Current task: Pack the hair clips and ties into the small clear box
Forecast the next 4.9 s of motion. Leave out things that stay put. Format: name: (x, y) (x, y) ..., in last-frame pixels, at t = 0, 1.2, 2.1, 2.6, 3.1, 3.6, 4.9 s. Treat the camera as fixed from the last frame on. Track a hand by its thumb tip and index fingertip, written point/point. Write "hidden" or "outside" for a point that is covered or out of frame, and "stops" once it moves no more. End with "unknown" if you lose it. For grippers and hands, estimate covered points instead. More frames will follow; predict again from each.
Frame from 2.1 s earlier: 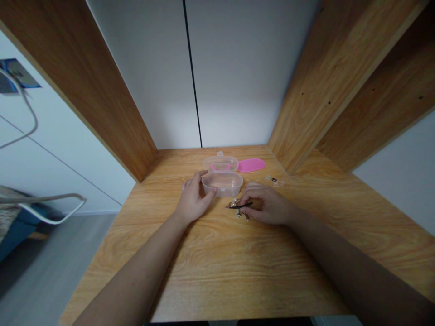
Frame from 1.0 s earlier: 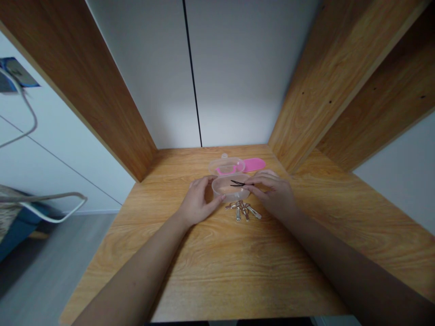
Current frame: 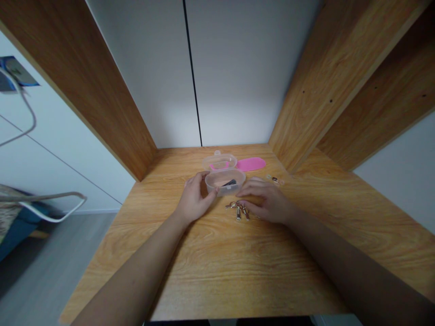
long gold hair clip: hidden (248, 205) (254, 199) (257, 196) (252, 199) (248, 199) hidden
right hand: (241, 201)/(236, 198) (251, 208)/(248, 201) (246, 196)/(237, 191) (239, 199)/(240, 198) (235, 202)/(231, 195) (233, 204)/(230, 195) (229, 218)/(227, 213)

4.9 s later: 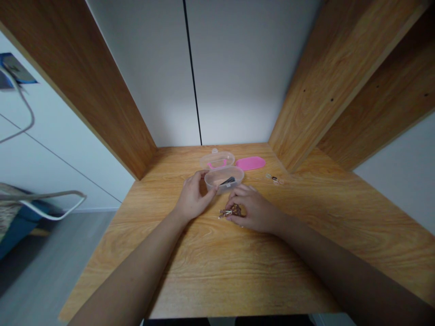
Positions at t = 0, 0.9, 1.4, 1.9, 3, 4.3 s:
small clear plastic box with hinged lid: (224, 177) (232, 186) (225, 178) (220, 175) stops
black hair clips: (228, 181) (234, 192) (228, 182) (224, 178) stops
bunch of gold hair clips: (231, 211) (238, 183) (226, 185) (223, 181) stops
silver hair clip: (237, 214) (237, 214) (237, 214) (237, 214) (236, 218) (241, 192)
left hand: (217, 187)/(212, 173) (225, 199)/(221, 180) (217, 188)/(212, 174) (214, 184)/(209, 171) stops
right hand: (228, 217)/(226, 212) (239, 185)/(239, 181) (257, 182)/(256, 182) (249, 199)/(249, 202) (242, 213)/(238, 218) (242, 195)/(241, 195)

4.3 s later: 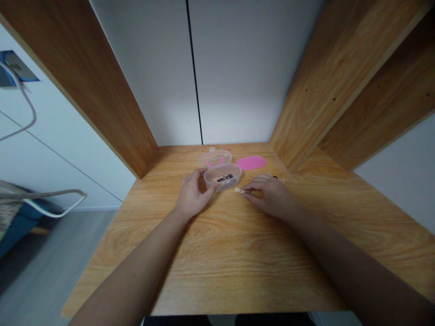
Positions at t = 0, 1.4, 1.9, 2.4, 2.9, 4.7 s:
small clear plastic box with hinged lid: (222, 175) (233, 185) (233, 186) (233, 186) (233, 186) hidden
black hair clips: (226, 177) (238, 190) (237, 190) (237, 190) (237, 190) hidden
bunch of gold hair clips: (224, 180) (235, 190) hidden hidden hidden hidden
silver hair clip: (243, 191) (250, 179) (245, 180) (244, 182) hidden hidden
left hand: (216, 184)/(210, 171) (224, 195)/(221, 178) stops
right hand: (244, 194)/(243, 194) (250, 182)/(249, 180) (245, 186)/(245, 183) stops

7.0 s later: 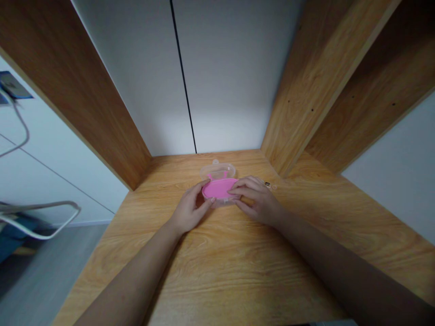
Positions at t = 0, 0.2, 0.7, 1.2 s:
right hand: (234, 200)/(227, 192) (233, 203)/(226, 178) (234, 198)/(224, 181) (241, 193)/(230, 176)

